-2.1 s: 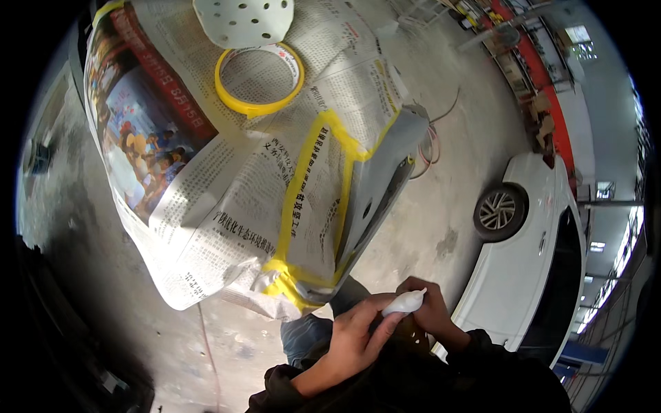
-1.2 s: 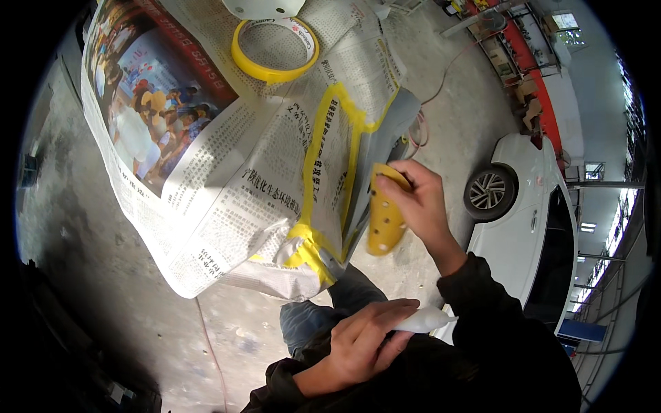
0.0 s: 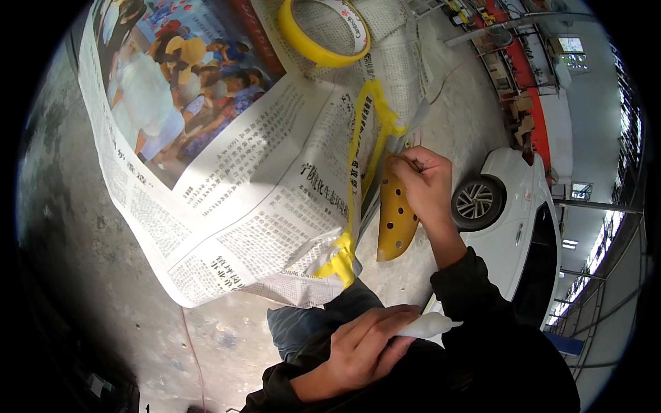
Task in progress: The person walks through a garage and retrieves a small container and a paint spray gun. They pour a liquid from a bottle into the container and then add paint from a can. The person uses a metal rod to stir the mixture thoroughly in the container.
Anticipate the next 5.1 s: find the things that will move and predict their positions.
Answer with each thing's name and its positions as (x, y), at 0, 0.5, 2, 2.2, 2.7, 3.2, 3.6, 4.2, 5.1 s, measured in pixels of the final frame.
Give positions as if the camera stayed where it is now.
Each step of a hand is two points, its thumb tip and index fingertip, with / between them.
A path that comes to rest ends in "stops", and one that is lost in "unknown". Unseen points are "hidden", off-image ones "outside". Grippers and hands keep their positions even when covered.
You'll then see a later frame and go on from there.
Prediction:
small white glue bottle: (427, 326) (430, 323) (433, 262) (425, 258) (396, 253) (384, 259) (378, 276) (381, 288) (377, 290)
folded yellow perforated sanding disc: (396, 212) (393, 217) hidden (441, 179) (441, 190) (441, 200) (421, 213) (393, 191) (399, 204)
left hand: (414, 334)/(408, 314) (416, 331)/(415, 309) (429, 268)/(423, 258) (422, 263)/(416, 254) (398, 257)/(389, 252) (387, 263)/(376, 259) (384, 282)/(371, 277) (384, 294)/(370, 290) (380, 295)/(366, 290)
right hand: (393, 160)/(394, 165) (389, 172)/(392, 174) (399, 183)/(371, 183) (414, 146)/(385, 143) (399, 183)/(369, 183) (400, 178)/(371, 176) (390, 197)/(377, 187) (369, 155)/(379, 152) (371, 173)/(386, 168)

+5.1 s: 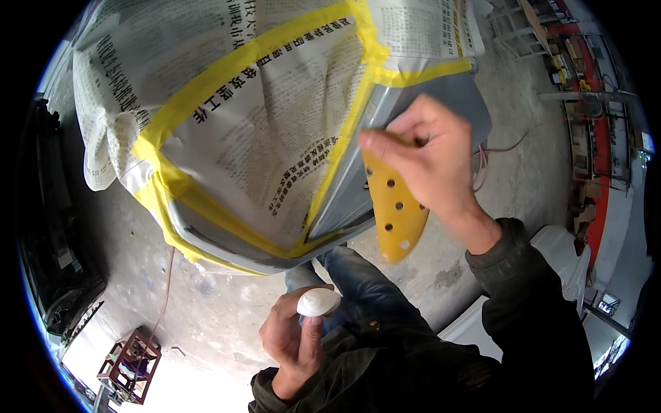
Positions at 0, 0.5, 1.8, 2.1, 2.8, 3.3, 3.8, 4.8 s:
small white glue bottle: (318, 303) (317, 301) outside outside outside outside stops
folded yellow perforated sanding disc: (396, 198) (365, 194) (378, 287) (287, 325) (120, 364) (136, 403) (137, 394) (136, 397)
left hand: (315, 311)/(307, 296) (314, 309)/(308, 298) outside outside outside outside outside outside
right hand: (367, 137)/(394, 141) (369, 130)/(391, 140) (364, 260)/(371, 249) (274, 315)/(276, 308) (113, 363)/(112, 358) (128, 401)/(126, 396) (135, 393)/(133, 388) (129, 391)/(129, 389)

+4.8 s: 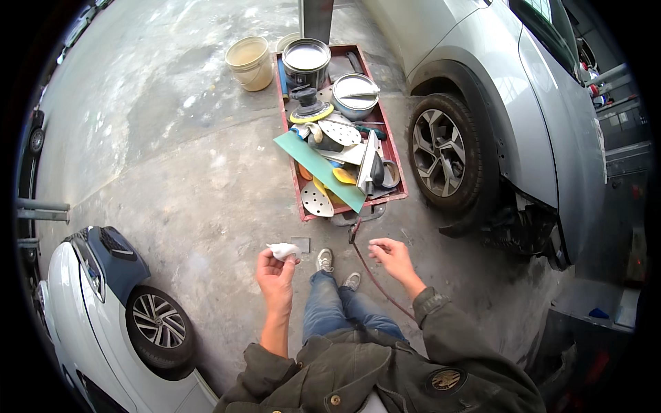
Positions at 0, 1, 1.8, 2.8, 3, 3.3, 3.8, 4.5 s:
small white glue bottle: (283, 251) (282, 312) (344, 246) (269, 207) (274, 206) (282, 211) (376, 210) (480, 379)
roll of blue masking tape: (388, 173) (391, 187) (376, 236) (409, 194) (387, 174) (376, 175) (388, 178) (388, 178)
small strip of blue tape: hidden hidden hidden (299, 194) (310, 196) (318, 205) (412, 222) (505, 394)
left hand: (291, 256)/(282, 247) (299, 305)/(296, 301) (362, 246)/(359, 244) (289, 198)/(290, 200) (296, 198)/(294, 198) (303, 206)/(304, 210) (401, 216)/(398, 215) (484, 390)/(476, 386)
right hand: (373, 248)/(371, 243) (397, 192)/(399, 187) (378, 254)/(376, 241) (410, 192)/(411, 185) (377, 184)/(387, 163) (374, 184)/(381, 175) (441, 226)/(434, 214) (502, 401)/(504, 394)

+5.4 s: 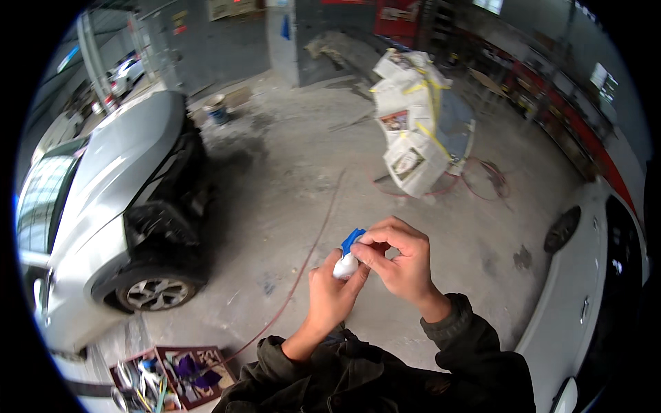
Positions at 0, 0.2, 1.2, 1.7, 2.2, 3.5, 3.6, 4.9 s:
small white glue bottle: (346, 265) (403, 237) (549, 183) (567, 164) (575, 155) (582, 136) (583, 136) (586, 128)
small strip of blue tape: (352, 240) (414, 211) (556, 171) (568, 162) (578, 152) (585, 135) (585, 134) (587, 129)
left hand: (367, 264)/(355, 262) (419, 238)/(408, 233) (554, 187)/(550, 186) (570, 168)/(568, 168) (578, 157)/(577, 158) (584, 137)/(583, 137) (584, 137)/(583, 137) (586, 129)/(585, 131)
right hand: (358, 249)/(362, 240) (422, 221)/(422, 214) (557, 173)/(558, 171) (574, 160)/(573, 154) (579, 149)/(579, 150) (586, 134)/(586, 133) (586, 133)/(586, 133) (587, 127)/(587, 128)

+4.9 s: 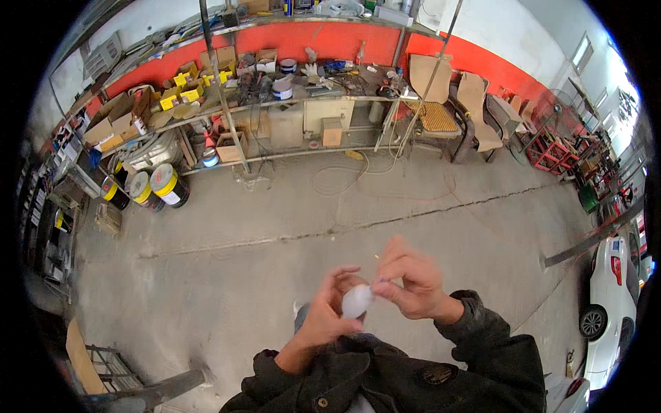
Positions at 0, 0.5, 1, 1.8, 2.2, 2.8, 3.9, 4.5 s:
small white glue bottle: (357, 300) (342, 151) (333, 140) (344, 184) (347, 176) (345, 184) (386, 86) (361, 65)
small strip of blue tape: (380, 282) (358, 142) (331, 125) (328, 154) (342, 151) (337, 177) (390, 85) (361, 64)
left hand: (363, 294)/(365, 289) (346, 160)/(358, 171) (335, 136)/(329, 137) (322, 186)/(340, 183) (328, 187)/(328, 180) (354, 184)/(352, 184) (394, 101)/(390, 98) (371, 69)/(367, 68)
right hand: (372, 294)/(377, 286) (351, 140)/(353, 135) (326, 115)/(330, 118) (330, 160)/(323, 159) (343, 159)/(337, 161) (350, 150)/(340, 144) (390, 79)/(386, 75) (364, 59)/(357, 52)

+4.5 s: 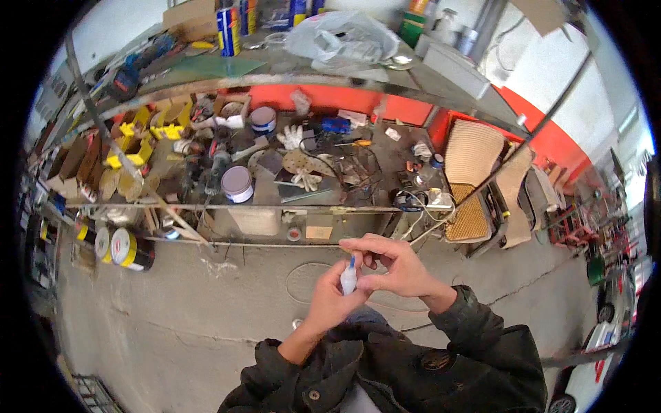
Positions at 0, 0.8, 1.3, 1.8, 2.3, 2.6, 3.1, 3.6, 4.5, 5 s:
small white glue bottle: (349, 279) (326, 262) (307, 273) (330, 196) (354, 158) (353, 156) (346, 163) hidden hidden hidden
small strip of blue tape: (352, 261) (337, 254) (319, 263) (340, 184) hidden hidden hidden hidden hidden hidden
left hand: (371, 287)/(364, 275) (345, 269)/(334, 259) (321, 285)/(306, 273) (312, 279)/(300, 271) (324, 278)/(315, 268) (326, 278)/(316, 270) (326, 281)/(317, 273) (353, 373)/(349, 375) (225, 393)/(231, 397) (193, 397)/(205, 401)
right hand: (357, 285)/(344, 249) (332, 262)/(329, 251) (313, 281)/(312, 272) (335, 195)/(339, 195) (359, 156)/(361, 156) (359, 155)/(360, 154) (360, 184)/(362, 184) (372, 307)/(387, 302) (173, 292)/(183, 297) (113, 325)/(118, 323)

